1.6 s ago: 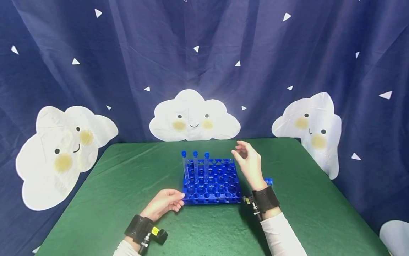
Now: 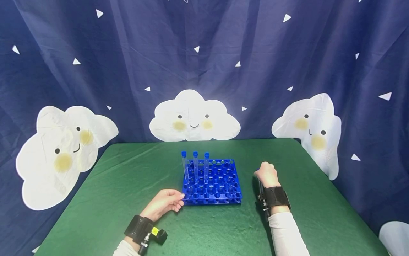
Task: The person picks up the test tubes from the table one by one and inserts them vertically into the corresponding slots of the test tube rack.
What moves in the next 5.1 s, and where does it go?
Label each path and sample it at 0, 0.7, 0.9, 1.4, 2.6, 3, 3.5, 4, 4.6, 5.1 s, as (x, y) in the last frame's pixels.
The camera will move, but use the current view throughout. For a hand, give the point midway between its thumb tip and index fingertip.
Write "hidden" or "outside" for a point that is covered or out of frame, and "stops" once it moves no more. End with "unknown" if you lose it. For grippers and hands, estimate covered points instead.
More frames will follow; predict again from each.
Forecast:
clear test tube with blue cap: (260, 187) (259, 186) (259, 185) (259, 178) (250, 163) (241, 160) (228, 162) (222, 165) (217, 168) (216, 170)
right hand: (260, 175) (260, 175) (259, 175) (259, 170) (250, 150) (242, 150) (229, 153) (222, 155) (218, 159) (217, 161)

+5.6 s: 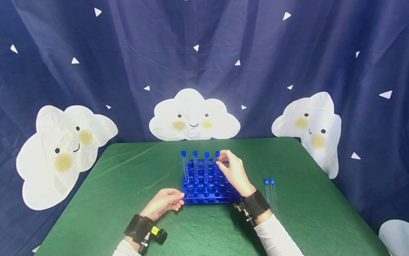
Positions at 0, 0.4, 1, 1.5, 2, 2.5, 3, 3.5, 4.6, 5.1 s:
clear test tube with blue cap: (268, 195) (268, 195) (268, 195) (268, 195) (268, 195) (268, 195) (268, 195) (265, 191) (262, 175) (256, 168)
right hand: (218, 159) (227, 152) (244, 148) (256, 157) (265, 174) (267, 180) (265, 183) (264, 181) (262, 159) (259, 150)

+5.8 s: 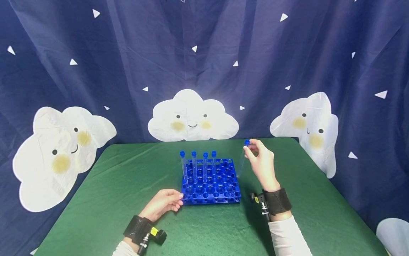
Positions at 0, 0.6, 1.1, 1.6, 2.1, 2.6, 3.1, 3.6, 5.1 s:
clear test tube with blue cap: (243, 160) (231, 162) (227, 165) (225, 167) stops
right hand: (247, 145) (235, 149) (231, 152) (228, 155) (226, 157) (226, 157) (229, 154) (242, 152) (271, 184)

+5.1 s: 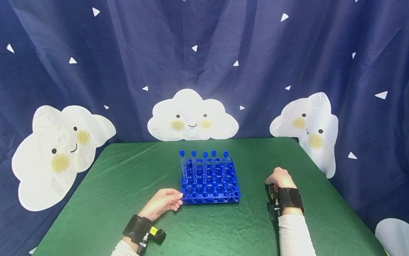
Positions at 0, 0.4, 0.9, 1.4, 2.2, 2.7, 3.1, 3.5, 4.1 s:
clear test tube with blue cap: (272, 194) (271, 192) (270, 187) (268, 182) (260, 174) (254, 168) (248, 165) (243, 163) (237, 164)
right hand: (271, 184) (271, 183) (272, 176) (269, 169) (262, 156) (257, 151) (252, 149) (248, 148) (242, 150)

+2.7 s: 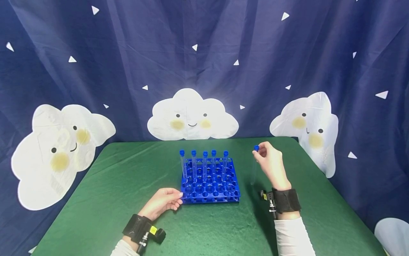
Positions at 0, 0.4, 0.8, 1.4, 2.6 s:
clear test tube with blue cap: (254, 168) (248, 165) (243, 162) (237, 163) (233, 168)
right hand: (257, 150) (252, 148) (248, 147) (242, 150) (237, 155)

